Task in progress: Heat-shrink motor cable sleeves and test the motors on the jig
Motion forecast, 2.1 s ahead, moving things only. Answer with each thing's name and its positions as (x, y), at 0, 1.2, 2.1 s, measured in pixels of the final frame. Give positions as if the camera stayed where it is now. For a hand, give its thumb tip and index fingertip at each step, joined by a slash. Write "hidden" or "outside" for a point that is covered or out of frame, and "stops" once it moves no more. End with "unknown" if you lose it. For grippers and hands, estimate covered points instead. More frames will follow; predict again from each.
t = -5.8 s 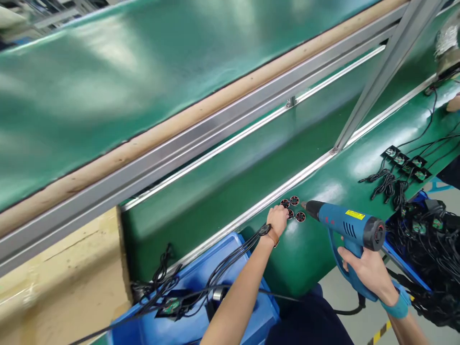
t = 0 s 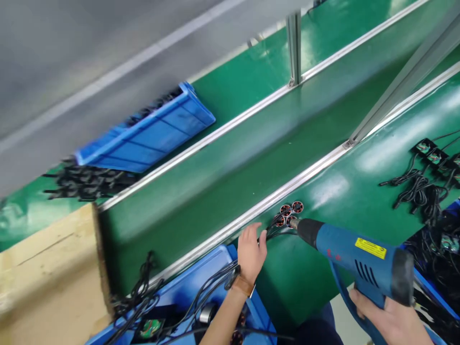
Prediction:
blue heat gun: hidden (346, 247) (337, 254)
left hand: (266, 233)/(266, 227) (268, 230)/(265, 237) (261, 235)/(258, 242)

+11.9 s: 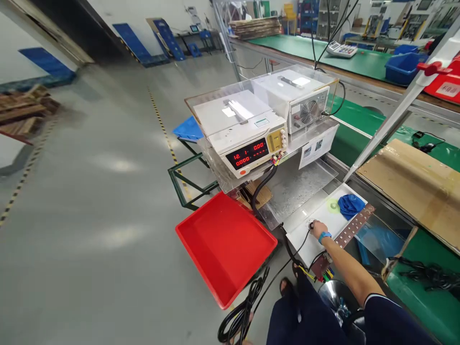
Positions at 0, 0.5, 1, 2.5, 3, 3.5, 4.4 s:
single motor with cable and circuit board: (301, 303) (284, 252) (300, 246) (313, 243) (316, 247) (306, 252) hidden

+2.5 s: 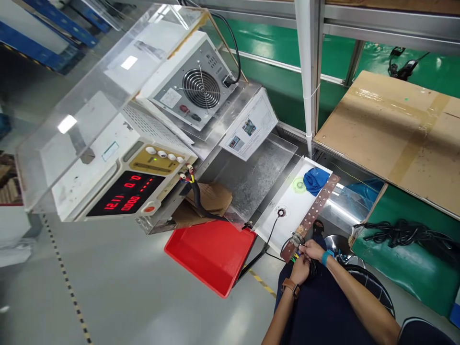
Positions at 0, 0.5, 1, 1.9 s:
left hand: (310, 260)/(312, 260) (305, 245)/(309, 251) (307, 243)/(310, 245) unknown
right hand: (295, 246)/(301, 255) (341, 233)/(339, 233) (365, 243)/(366, 242) (355, 242)/(354, 240)

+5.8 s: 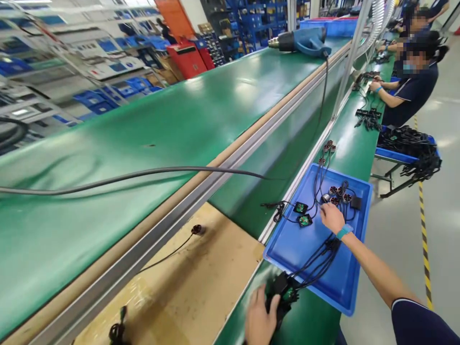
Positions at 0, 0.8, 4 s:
bunch of four motors with black cables: (325, 160) (325, 160) (322, 149)
left hand: (274, 295)/(268, 282) (259, 323)/(253, 316) unknown
right hand: (324, 209)/(322, 209) (345, 202)/(345, 190) (327, 146)/(326, 144)

